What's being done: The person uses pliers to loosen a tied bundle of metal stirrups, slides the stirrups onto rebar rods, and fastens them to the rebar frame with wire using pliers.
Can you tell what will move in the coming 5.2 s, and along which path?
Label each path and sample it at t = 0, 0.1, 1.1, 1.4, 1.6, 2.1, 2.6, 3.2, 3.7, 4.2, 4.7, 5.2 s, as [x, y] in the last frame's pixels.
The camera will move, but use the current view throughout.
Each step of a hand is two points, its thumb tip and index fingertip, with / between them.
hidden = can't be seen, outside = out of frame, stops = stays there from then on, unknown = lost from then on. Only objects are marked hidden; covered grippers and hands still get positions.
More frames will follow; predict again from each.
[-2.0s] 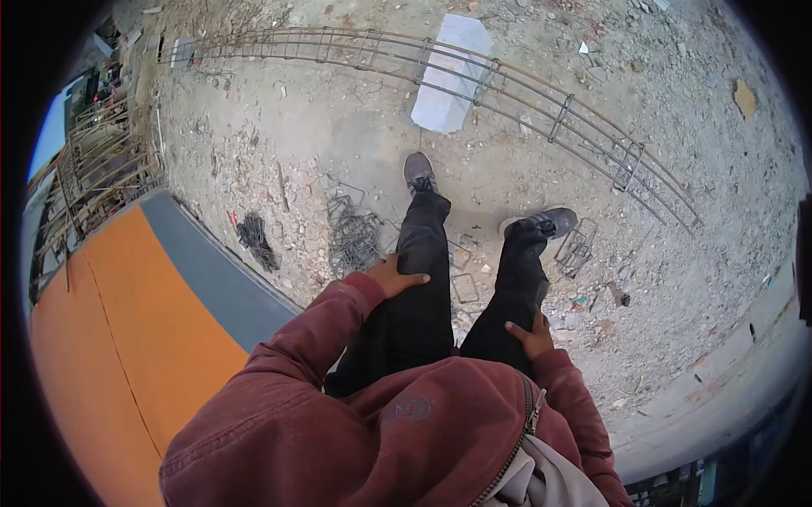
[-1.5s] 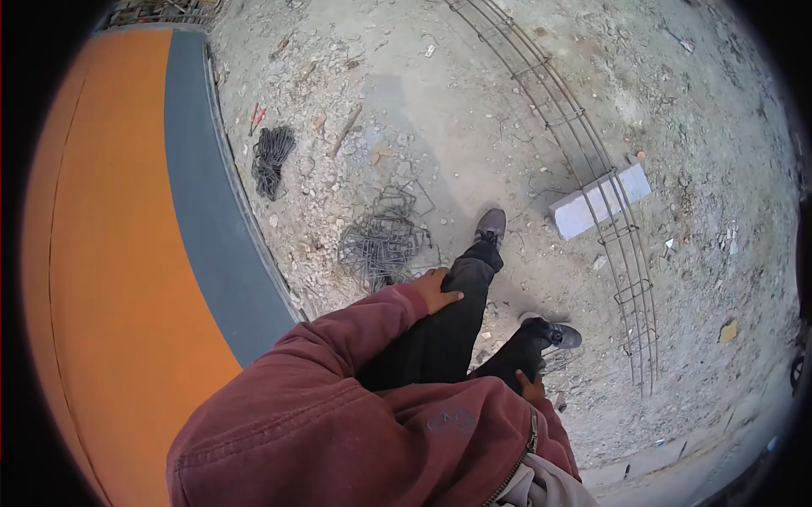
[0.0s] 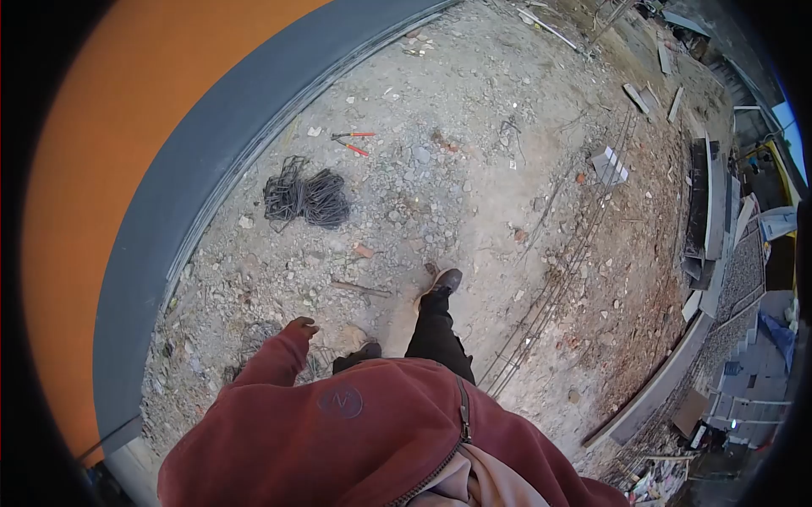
orange-handled pliers: [351, 141] [351, 141] [351, 141] [351, 141] [355, 136] [359, 136] [407, 140] [601, 160] [574, 241] [217, 289] [291, 370] outside
left hand: [318, 329]/[312, 324] [327, 333]/[321, 326] [365, 157]/[359, 154] [358, 162]/[354, 158] [358, 162]/[352, 155] [356, 142]/[351, 143] [394, 124]/[392, 128] [574, 140]/[572, 148] [558, 188]/[568, 220] [452, 279]/[456, 286] [445, 321]/[452, 316] outside
right hand: [495, 411]/[497, 414] [520, 376]/[523, 380] [511, 256]/[516, 261] [491, 270]/[494, 272] [480, 293]/[481, 298] [474, 274]/[472, 279] [487, 265]/[486, 272] [579, 161]/[581, 164] [545, 217]/[549, 226] [225, 273]/[216, 268] [270, 351]/[268, 347] outside

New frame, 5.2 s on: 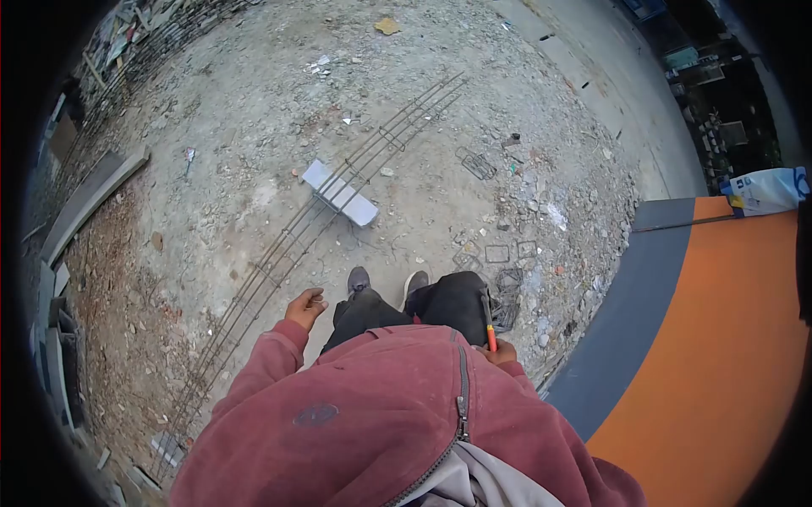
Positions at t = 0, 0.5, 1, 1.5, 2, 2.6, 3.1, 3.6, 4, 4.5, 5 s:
orange-handled pliers: [490, 327] [485, 193] [475, 170] [458, 191] hidden hidden hidden hidden hidden hidden hidden
piece of thin tie wire: hidden hidden hidden [377, 250] [354, 204] [326, 205] [361, 184] [399, 166] [400, 144] [416, 152] [411, 156]
left hand: [328, 307]/[324, 293] [433, 259]/[429, 255] [430, 235]/[430, 242] [363, 242]/[360, 245] [368, 207]/[367, 206] [319, 209]/[320, 206] [331, 207]/[333, 203] [375, 185]/[375, 184] [401, 146]/[398, 143] [407, 149]/[405, 137] [404, 146]/[397, 136]
right hand: [477, 349]/[487, 347] [515, 200]/[508, 193] [495, 180]/[490, 176] [472, 195]/[464, 187] [390, 192]/[377, 190] [370, 189]/[363, 191] [379, 169]/[376, 168] [399, 160]/[392, 156] [401, 145]/[394, 134] [425, 150]/[421, 152] [405, 145]/[403, 145]

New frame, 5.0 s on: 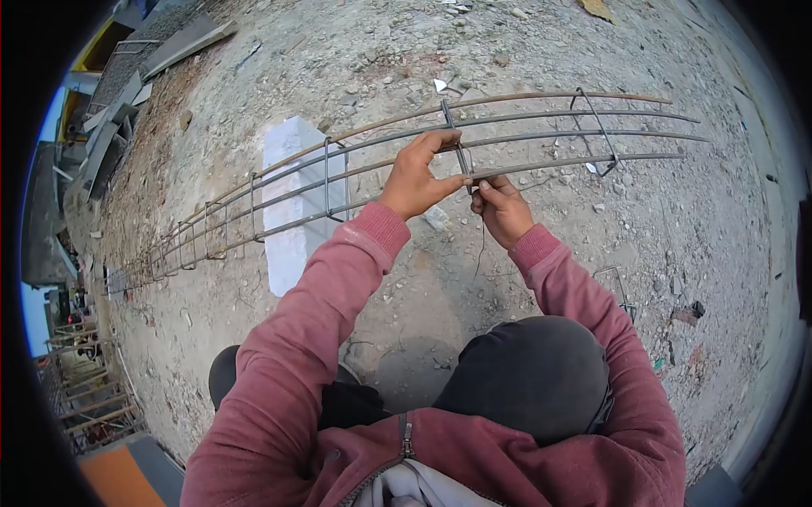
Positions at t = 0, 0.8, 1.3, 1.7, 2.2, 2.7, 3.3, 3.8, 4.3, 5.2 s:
piece of thin tie wire: [481, 222] [467, 183] [469, 186] [472, 188] [467, 186] [471, 176] [473, 193] [463, 180] [463, 182] [466, 198]
left hand: [466, 179]/[459, 139] [462, 184]/[460, 174] [460, 194]/[469, 163] [461, 191]/[475, 150] [456, 173]/[459, 146] [466, 190]/[455, 195] [460, 197]/[448, 192] [457, 176]/[453, 181] [455, 178]/[454, 178] [455, 206]/[463, 190]
right hand: [485, 182]/[480, 178] [469, 191]/[464, 176] [471, 189]/[464, 182] [472, 194]/[464, 182] [465, 193]/[467, 184] [465, 192]/[465, 185] [481, 177]/[473, 187] [466, 178]/[463, 179] [468, 184]/[473, 191] [473, 215]/[470, 204]

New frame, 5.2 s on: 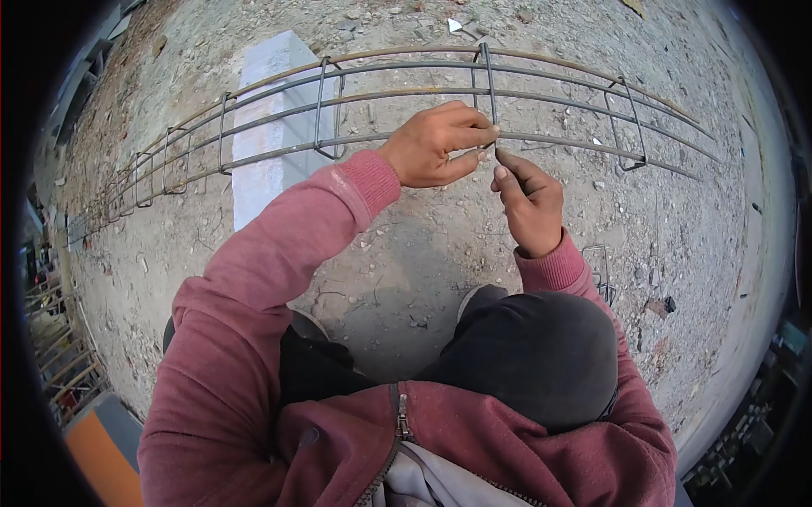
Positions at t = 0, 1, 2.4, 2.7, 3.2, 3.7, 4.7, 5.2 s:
orange-handled pliers: hidden hidden hidden [611, 253] [569, 173] [546, 176] [517, 198] [540, 169]
piece of thin tie wire: [494, 148] [502, 140] [532, 186] [532, 186] [532, 186] [532, 186] hidden hidden
left hand: [482, 155]/[496, 139] [492, 132]/[483, 131] [465, 133]/[496, 107] [478, 135]/[494, 112] [476, 134]/[492, 116] [473, 126]/[493, 109] stops
right hand: [500, 169]/[495, 155] [498, 150]/[508, 160] [558, 355]/[567, 338] [596, 341]/[607, 316] [617, 252]/[609, 210] [586, 263]/[581, 235] [538, 277]/[523, 264] [594, 224]/[585, 163]

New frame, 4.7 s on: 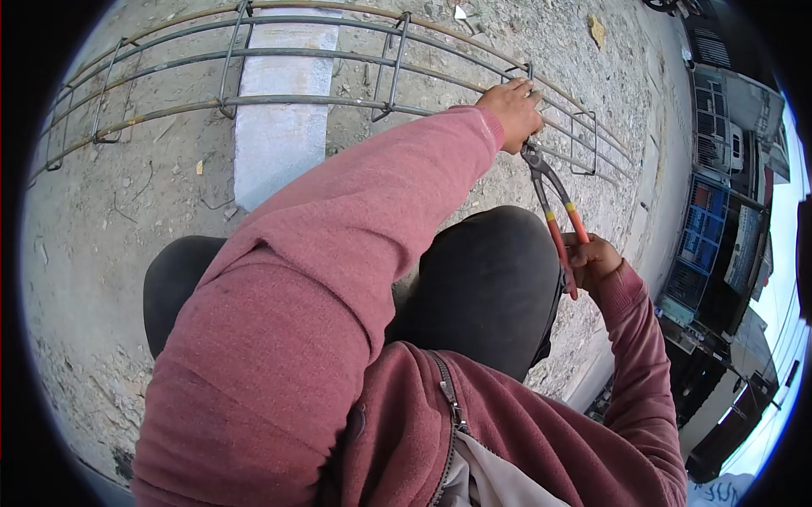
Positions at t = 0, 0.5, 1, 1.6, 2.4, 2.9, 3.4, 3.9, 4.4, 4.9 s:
orange-handled pliers: [556, 207] [557, 185] [553, 177] [558, 231] [537, 172] [563, 228] [511, 216] [507, 222] stops
piece of thin tie wire: hidden hidden hidden hidden hidden hidden [503, 194] [522, 174] [545, 134] [590, 98]
left hand: [515, 136]/[531, 129] [514, 134]/[531, 126] [513, 134]/[529, 128] [543, 214]/[577, 221] [553, 239]/[558, 234] [556, 222]/[585, 216] [521, 204]/[516, 210] [561, 171]/[558, 179] [569, 138]/[556, 126] [531, 72]/[545, 68]
right hand: [571, 260]/[548, 249] [587, 228]/[595, 194] [575, 208]/[576, 188] [556, 271]/[541, 248] [534, 253]/[532, 253] [556, 248]/[549, 242] [511, 244]/[500, 236] [527, 212]/[515, 193] [581, 182]/[575, 172] [627, 147]/[618, 140]

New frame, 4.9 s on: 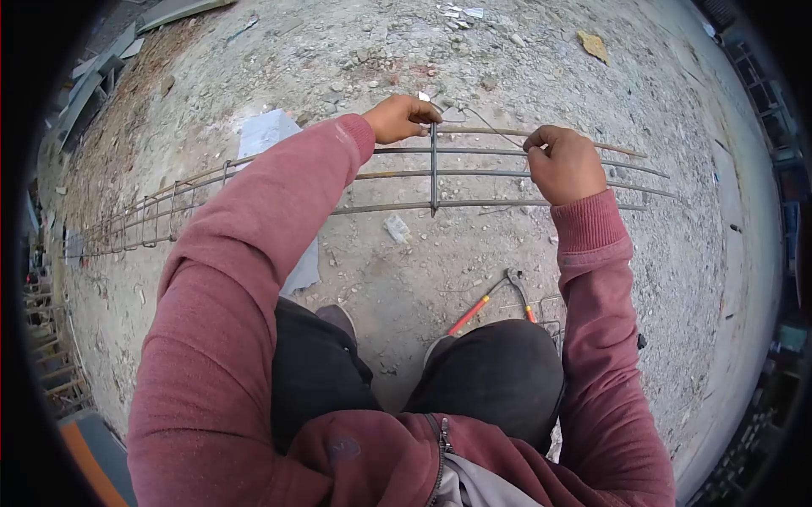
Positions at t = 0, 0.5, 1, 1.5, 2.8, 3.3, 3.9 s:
piece of thin tie wire: [485, 123] [446, 147] [429, 114] [429, 123] [435, 138] [427, 135] [427, 133]
left hand: [424, 134]/[442, 120] [429, 126]/[431, 125] [419, 111]/[428, 110] [423, 121]/[432, 110] [419, 135]/[430, 121] [404, 140]/[429, 124] [407, 139]/[400, 130]
right hand: [537, 152]/[530, 150] [461, 157]/[463, 161] [443, 142]/[449, 146] [444, 150]/[451, 152] [437, 147]/[440, 152] stops

